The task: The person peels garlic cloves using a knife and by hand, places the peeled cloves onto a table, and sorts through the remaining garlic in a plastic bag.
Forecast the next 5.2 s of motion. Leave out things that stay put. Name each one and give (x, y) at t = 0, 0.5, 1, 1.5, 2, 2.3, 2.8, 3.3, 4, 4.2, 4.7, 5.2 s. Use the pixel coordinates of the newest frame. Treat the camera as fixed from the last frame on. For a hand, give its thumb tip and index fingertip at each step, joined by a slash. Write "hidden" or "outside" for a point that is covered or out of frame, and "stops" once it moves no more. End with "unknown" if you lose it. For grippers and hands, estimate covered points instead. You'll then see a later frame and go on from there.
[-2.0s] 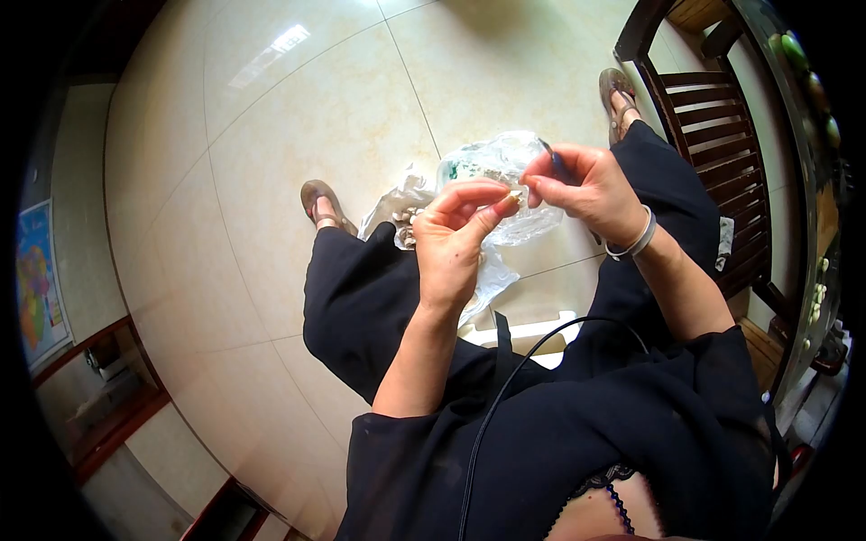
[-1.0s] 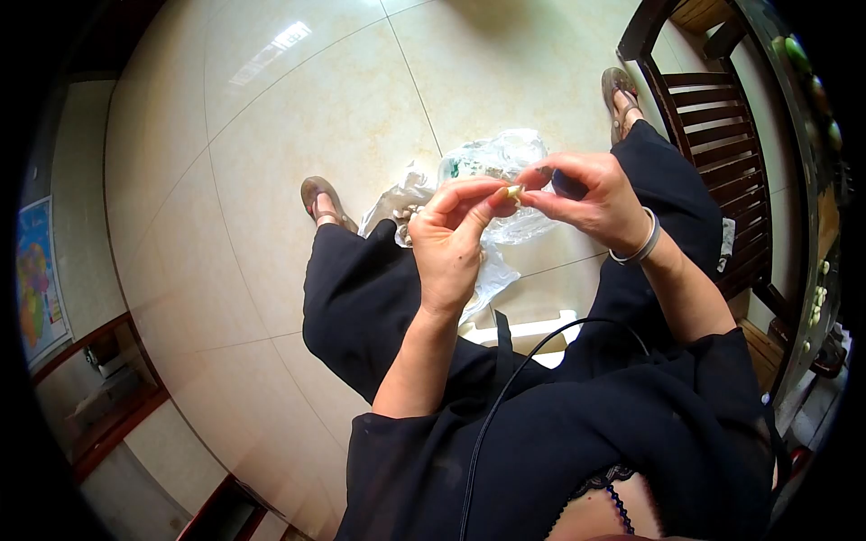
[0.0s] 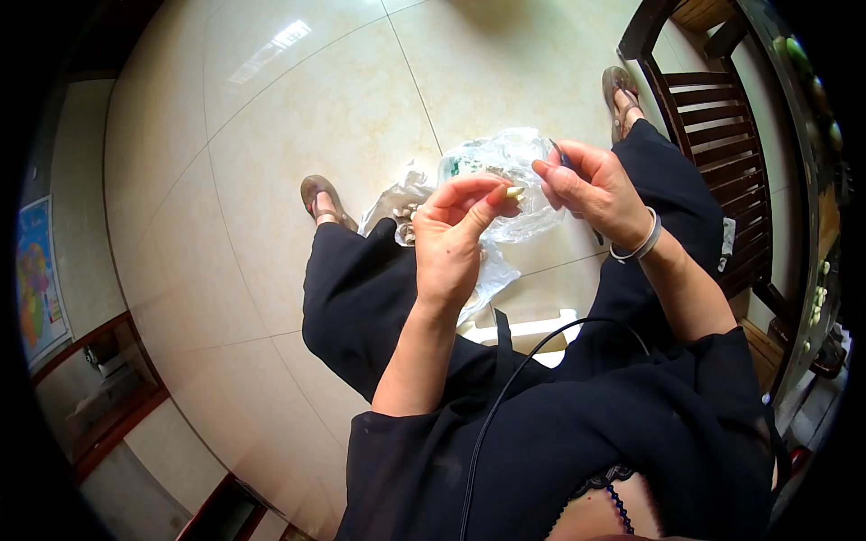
small dark-handled knife: (564, 162) (563, 177) (565, 178) (579, 160) (570, 158) (536, 182) (832, 226) (718, 221) (507, 230) (497, 228) (498, 229) (525, 232)
plump garlic clove: (514, 192) (516, 194) (518, 193) (511, 185) (500, 184) (504, 190) (824, 227) hidden hidden hidden hidden hidden
left hand: (500, 195)/(503, 183) (512, 206)/(505, 184) (516, 207)/(504, 180) (507, 199)/(509, 178) (479, 186)/(504, 181) (490, 191)/(509, 197) (468, 207)/(481, 231) (400, 250)/(406, 259) (405, 263)/(401, 257) (413, 254)/(402, 242) (386, 247)/(384, 241) (423, 253)/(416, 253)
right hand: (543, 173)/(539, 180) (527, 184)/(533, 192) (536, 173)/(529, 185) (552, 152)/(547, 169) (531, 165)/(525, 143) (519, 203)/(517, 168) (831, 241)/(825, 227) (835, 265)/(837, 266) (499, 238)/(507, 236) (496, 237)/(498, 232) (496, 238)/(499, 232) (523, 240)/(522, 230)

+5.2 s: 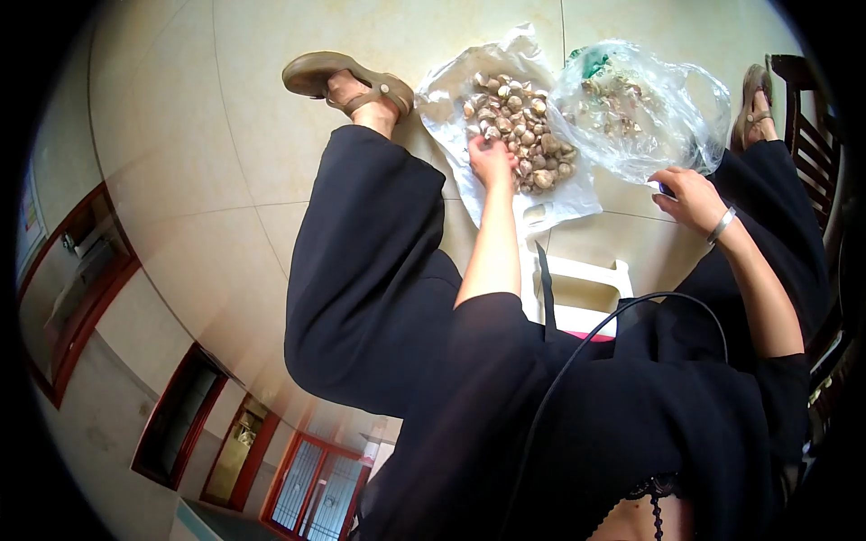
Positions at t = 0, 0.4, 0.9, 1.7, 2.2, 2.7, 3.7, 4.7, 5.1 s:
left hand: (494, 142)/(482, 138) (468, 101)/(458, 90) (561, 192)/(566, 169) (512, 165)/(496, 138) (511, 154)/(505, 139) (486, 151)/(486, 145) (507, 158)/(495, 153) (513, 183)/(503, 169) (513, 178)/(497, 167)

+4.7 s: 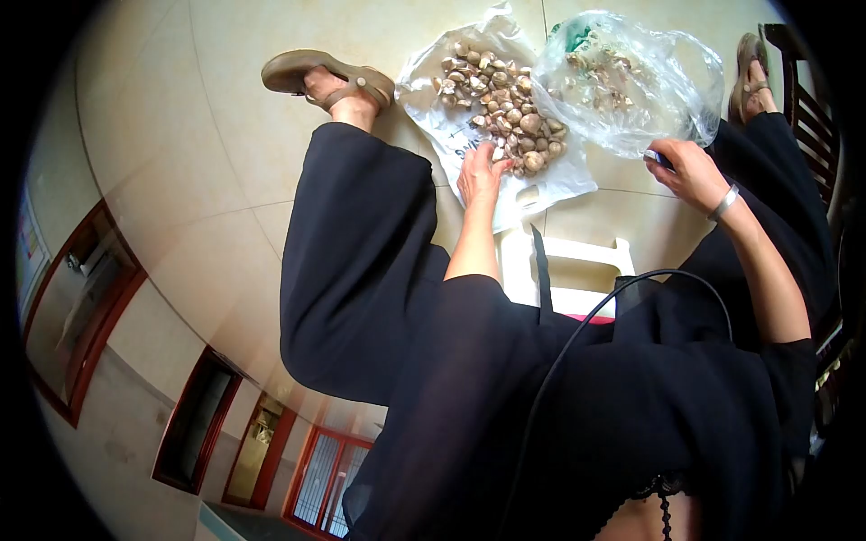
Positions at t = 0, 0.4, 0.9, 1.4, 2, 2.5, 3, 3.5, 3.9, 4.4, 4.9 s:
small dark-handled knife: (658, 158) (657, 157) (657, 158) (657, 159) (667, 138) (783, 192) (808, 158) (796, 153) (793, 161) (802, 167) (752, 159)
slender garlic clove: hidden hidden hidden (495, 165) (541, 117) (757, 188) (796, 149) (783, 149) (778, 145) (772, 129) (756, 101)
left hand: (503, 166)/(491, 153) (502, 160)/(485, 150) (493, 162)/(490, 159) (494, 168)/(497, 169) (538, 119)/(540, 112) (760, 181)/(750, 172) (797, 154)/(791, 140) (777, 158)/(775, 131) (769, 144)/(766, 122) (758, 120)/(747, 87) (751, 106)/(755, 83)
right hand: (653, 163)/(658, 160) (653, 162)/(659, 159) (653, 163)/(659, 159) (654, 165)/(659, 160) (657, 159)/(668, 135) (771, 216)/(767, 185) (805, 175)/(794, 153) (794, 171)/(785, 154) (791, 171)/(791, 154) (793, 174)/(798, 165) (742, 167)/(752, 162)

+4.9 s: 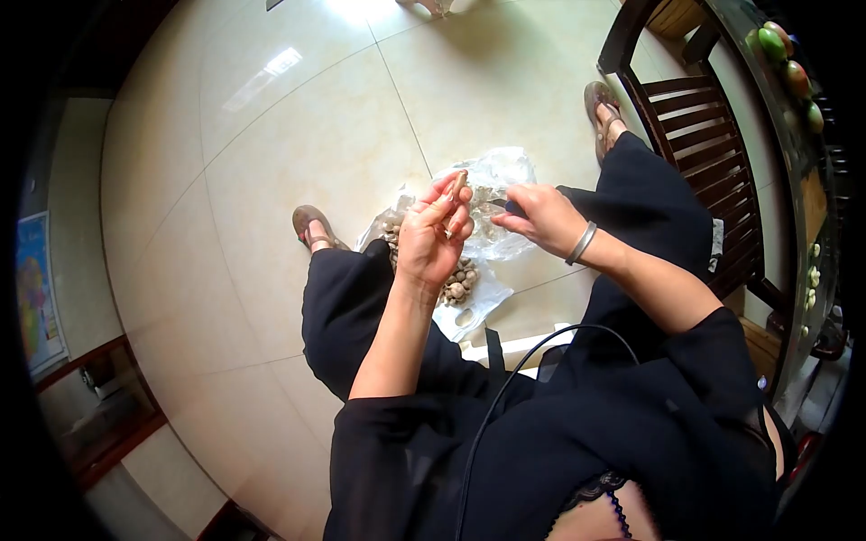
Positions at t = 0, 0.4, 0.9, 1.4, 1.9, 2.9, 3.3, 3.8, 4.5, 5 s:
small dark-handled knife: (510, 206) (518, 189) (508, 192) (495, 209) (495, 215) (495, 215) (496, 214) (494, 216) (486, 219) (483, 208)
slender garlic clove: (459, 183) (467, 196) (474, 207) (471, 216) (477, 222) (480, 222) (480, 221) (480, 222) (475, 222) (474, 212)
left hand: (449, 191)/(460, 172) (454, 203)/(466, 188) (462, 200)/(468, 203) (459, 202)/(463, 207) (467, 206)/(474, 211) (472, 209)/(478, 212) (472, 208)/(478, 211) (475, 210)/(476, 212) (473, 213)/(471, 214) (472, 200)/(469, 203)
right hand: (500, 217)/(516, 206) (494, 209)/(505, 199) (484, 209)/(486, 198) (484, 228)/(494, 208) (488, 233)/(496, 217) (489, 235)/(496, 218) (487, 234)/(496, 215) (488, 235)/(501, 216) (484, 236)/(501, 217) (484, 222)/(508, 209)

